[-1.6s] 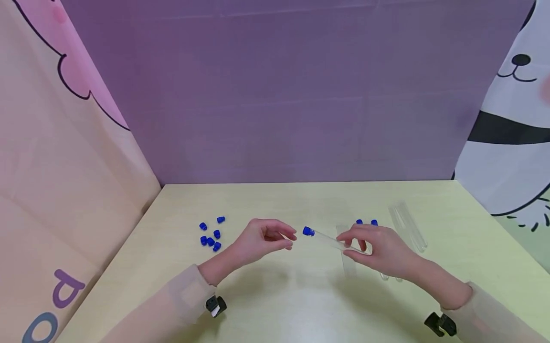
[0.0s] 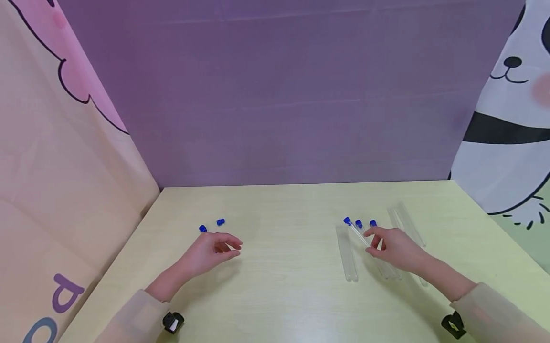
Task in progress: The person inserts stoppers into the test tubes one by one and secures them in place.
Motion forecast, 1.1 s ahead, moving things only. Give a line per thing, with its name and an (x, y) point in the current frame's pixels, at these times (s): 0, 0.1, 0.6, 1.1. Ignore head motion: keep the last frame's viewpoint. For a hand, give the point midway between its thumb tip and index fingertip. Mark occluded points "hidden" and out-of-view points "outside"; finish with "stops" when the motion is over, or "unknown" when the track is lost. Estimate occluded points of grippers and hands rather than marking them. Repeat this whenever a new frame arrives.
left hand: (233, 248) (231, 249) (218, 248) (206, 246)

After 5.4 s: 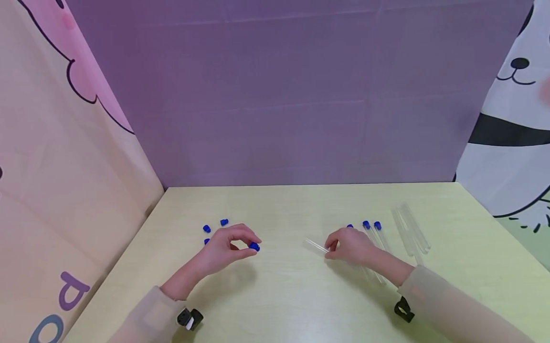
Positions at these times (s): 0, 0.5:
blue stopper: (254, 247) (267, 248)

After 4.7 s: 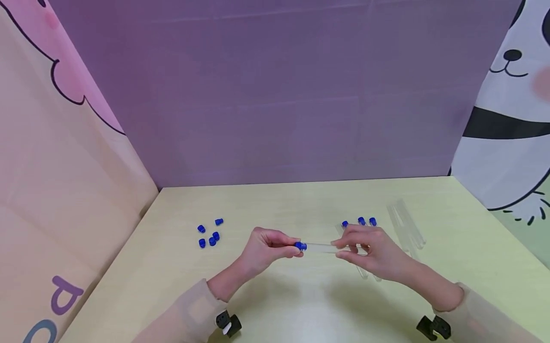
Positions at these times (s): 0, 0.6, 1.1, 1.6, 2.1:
clear test tube: (333, 249) (333, 249) (335, 252) (343, 246) (357, 238)
blue stopper: (300, 246) (300, 247) (301, 249) (311, 238) (328, 224)
left hand: (291, 244) (292, 245) (291, 248) (277, 248) (260, 249)
right hand: (326, 251) (326, 250) (326, 253) (334, 249) (345, 241)

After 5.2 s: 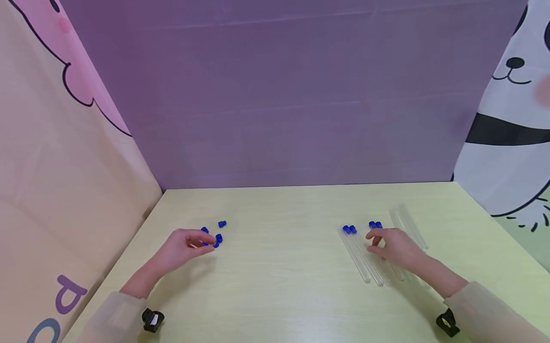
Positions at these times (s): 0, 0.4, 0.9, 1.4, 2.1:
left hand: (209, 244) (209, 240) (216, 226) stops
right hand: (356, 244) (357, 241) (354, 244) (349, 248) (342, 244)

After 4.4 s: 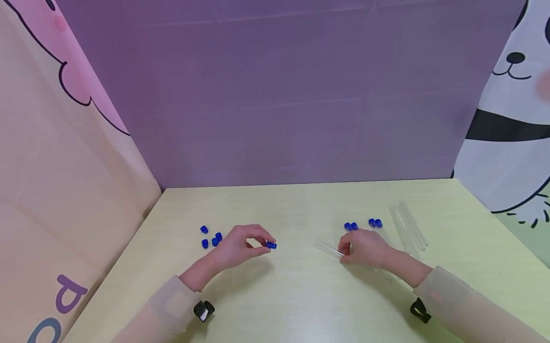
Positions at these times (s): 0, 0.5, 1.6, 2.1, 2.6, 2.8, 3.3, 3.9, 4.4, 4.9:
clear test tube: (341, 255) (341, 245) (349, 237) (343, 237) (336, 241) (333, 243) (332, 243) (333, 244) (331, 246) (332, 249)
blue stopper: (271, 245) (279, 245) (286, 237) (292, 233) (296, 235) (297, 237) (298, 236) (299, 241) stops
left hand: (266, 246) (273, 244) (278, 235) (284, 233) (287, 235) (289, 236) (290, 236) (293, 241) stops
right hand: (332, 256) (332, 248) (341, 240) (338, 240) (332, 244) (329, 244) (326, 245) (326, 246) (323, 248) (324, 251)

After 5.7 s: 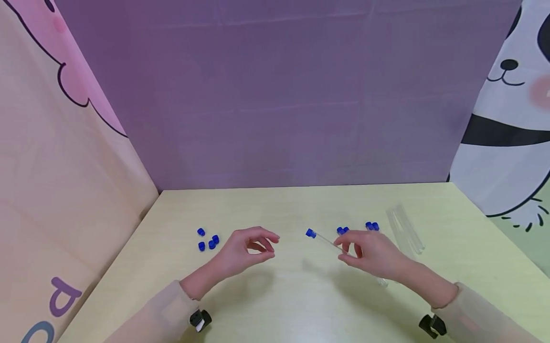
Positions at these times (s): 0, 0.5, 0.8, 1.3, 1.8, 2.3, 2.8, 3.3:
clear test tube: (336, 248) (339, 249) (341, 250) (344, 254) (345, 257) (347, 260) stops
blue stopper: (310, 233) (315, 233) (319, 233) (323, 235) (324, 236) (331, 233) (333, 232) (335, 230)
left hand: (270, 246) (254, 249) (245, 251) (238, 252) (235, 252) (232, 252) (219, 250) (206, 248)

